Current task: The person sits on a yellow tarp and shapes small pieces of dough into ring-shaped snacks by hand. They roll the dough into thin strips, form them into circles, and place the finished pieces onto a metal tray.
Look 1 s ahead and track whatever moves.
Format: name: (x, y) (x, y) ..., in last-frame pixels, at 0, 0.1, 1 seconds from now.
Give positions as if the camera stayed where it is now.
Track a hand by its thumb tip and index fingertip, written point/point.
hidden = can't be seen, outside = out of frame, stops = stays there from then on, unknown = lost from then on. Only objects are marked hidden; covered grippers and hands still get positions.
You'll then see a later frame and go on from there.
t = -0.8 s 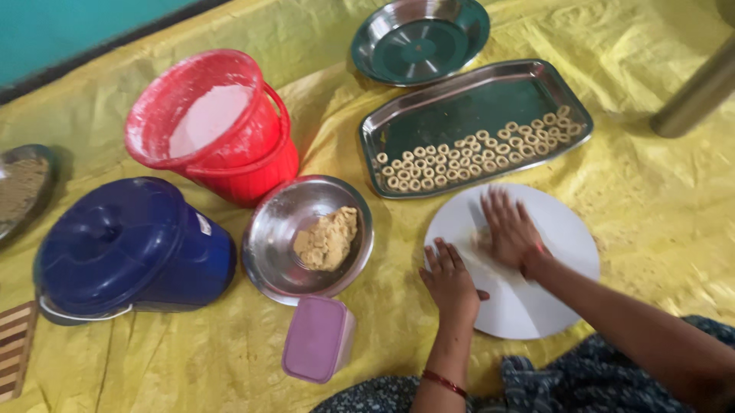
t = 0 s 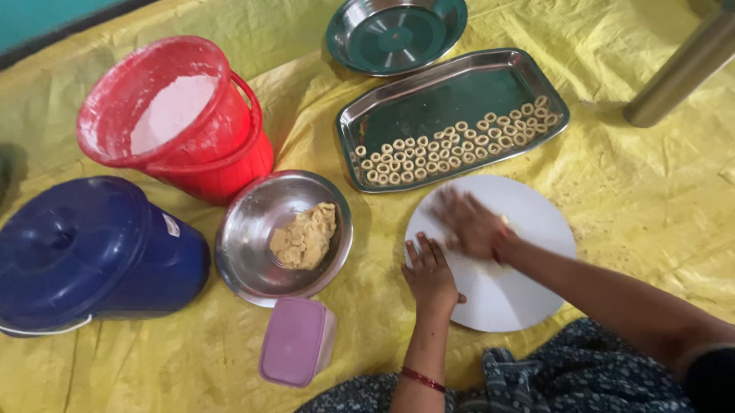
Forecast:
small strip of dough: (503, 223) (512, 235) hidden
right hand: (442, 242)/(434, 200) (466, 274)/(446, 248) (445, 186)/(464, 147)

